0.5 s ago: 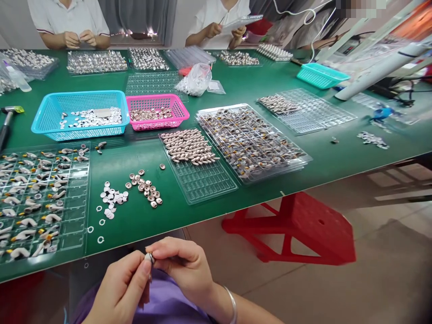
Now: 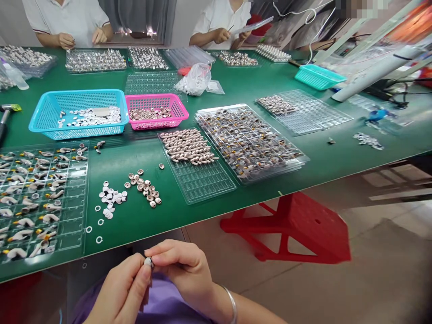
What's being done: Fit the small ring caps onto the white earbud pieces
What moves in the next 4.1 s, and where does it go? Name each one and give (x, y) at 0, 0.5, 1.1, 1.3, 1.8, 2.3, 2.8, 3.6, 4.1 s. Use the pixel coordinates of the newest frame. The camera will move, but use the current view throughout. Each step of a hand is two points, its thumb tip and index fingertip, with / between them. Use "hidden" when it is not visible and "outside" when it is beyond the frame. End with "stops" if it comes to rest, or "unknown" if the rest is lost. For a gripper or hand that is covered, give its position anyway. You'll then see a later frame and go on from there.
left hand: (151, 265)/(148, 298) (150, 266)/(151, 295) (147, 266)/(145, 297) (149, 265)/(148, 295) (153, 266)/(148, 297) (153, 274)/(154, 297) (152, 276)/(154, 298) (152, 270)/(150, 297) (149, 276)/(150, 292)
right hand: (152, 266)/(152, 264) (151, 270)/(158, 261) (149, 270)/(153, 259) (147, 271)/(152, 263) (150, 267)/(154, 264) (152, 272)/(158, 269) (154, 269)/(157, 271) (149, 278)/(159, 262) (150, 269)/(151, 271)

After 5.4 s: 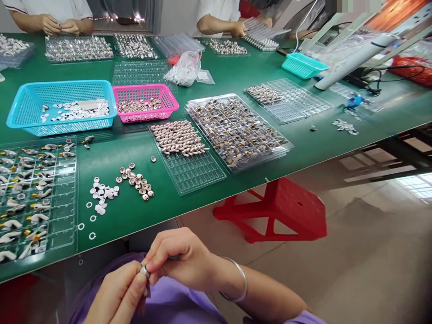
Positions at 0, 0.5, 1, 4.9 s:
white earbud piece with metallic cap: (144, 272) (151, 281) (148, 272) (147, 278)
right hand: (145, 276)/(152, 282) (152, 294)/(154, 281) (150, 292)/(150, 271) (148, 298)/(149, 279)

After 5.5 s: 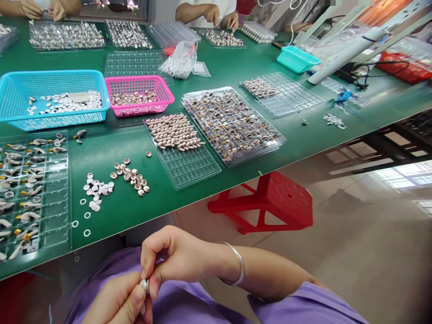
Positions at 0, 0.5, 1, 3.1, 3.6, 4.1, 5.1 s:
white earbud piece with metallic cap: (144, 284) (135, 261) (135, 258) (172, 144) (172, 143) hidden hidden
white earbud piece: hidden hidden hidden hidden hidden (173, 150) (107, 244)
right hand: (151, 311)/(147, 278) (133, 277)/(138, 261) (138, 266)/(139, 261) (172, 145)/(173, 149) (175, 144)/(173, 147) (172, 150)/(170, 154) (100, 248)/(102, 251)

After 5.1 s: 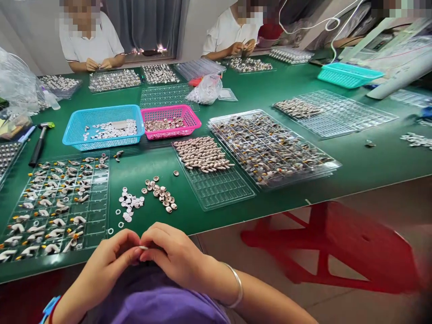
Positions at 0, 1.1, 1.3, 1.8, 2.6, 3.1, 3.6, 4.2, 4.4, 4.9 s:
white earbud piece: (143, 248) (163, 253) (162, 253) (160, 255) (159, 256) (159, 257) (161, 263) (161, 264) (161, 263) (160, 267)
left hand: (143, 248)/(144, 253) (145, 260)/(143, 247) (145, 259)/(143, 247) (143, 258)/(143, 254) (145, 256)/(137, 251) (150, 262)/(151, 259) (150, 265)/(159, 265) (149, 264)/(159, 264) (149, 265)/(159, 265) (145, 265)/(157, 268)
right hand: (139, 250)/(139, 254) (161, 250)/(159, 256) (160, 250)/(159, 256) (156, 254)/(158, 260) (154, 260)/(157, 258) (162, 256)/(162, 256) (166, 264)/(161, 261) stops

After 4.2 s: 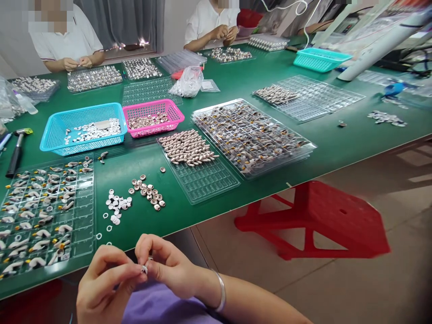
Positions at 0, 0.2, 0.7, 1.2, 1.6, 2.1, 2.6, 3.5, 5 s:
left hand: (135, 269)/(143, 269) (135, 271)/(142, 270) (131, 271)/(141, 273) (129, 275)/(139, 278) (132, 272)/(140, 276) (134, 271)/(144, 275) (134, 272)/(144, 275) (133, 270)/(142, 279) (135, 273)/(141, 278)

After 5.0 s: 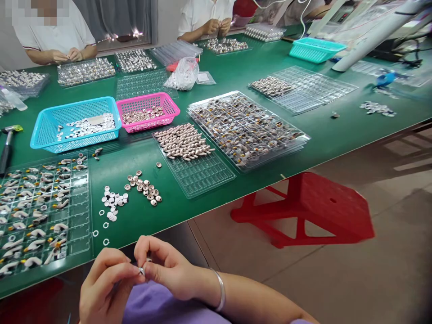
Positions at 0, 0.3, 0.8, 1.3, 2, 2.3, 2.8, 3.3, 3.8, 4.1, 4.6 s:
white earbud piece: (143, 270) (143, 271) (143, 272) (143, 270) (144, 269) (144, 269) (144, 270) (146, 258) (171, 226) (171, 224) (162, 230)
small white ring cap: hidden hidden hidden hidden hidden hidden hidden hidden hidden (121, 197) (145, 230)
left hand: (131, 269)/(138, 274) (132, 268)/(139, 272) (130, 270)/(141, 275) (129, 270)/(140, 277) (131, 268)/(139, 275) (131, 268)/(138, 275) (131, 268)/(139, 277) (130, 269)/(136, 281) (122, 197)/(122, 200) (125, 193)/(126, 197) (142, 237)/(140, 228)
right hand: (145, 270)/(144, 266) (144, 272)/(144, 267) (143, 272)/(144, 268) (144, 271)/(143, 267) (145, 270)/(144, 266) (146, 270)/(145, 266) (146, 271)/(146, 267) (146, 258)/(148, 256) (170, 223)/(170, 227) (171, 221)/(170, 225) (153, 232)/(157, 235)

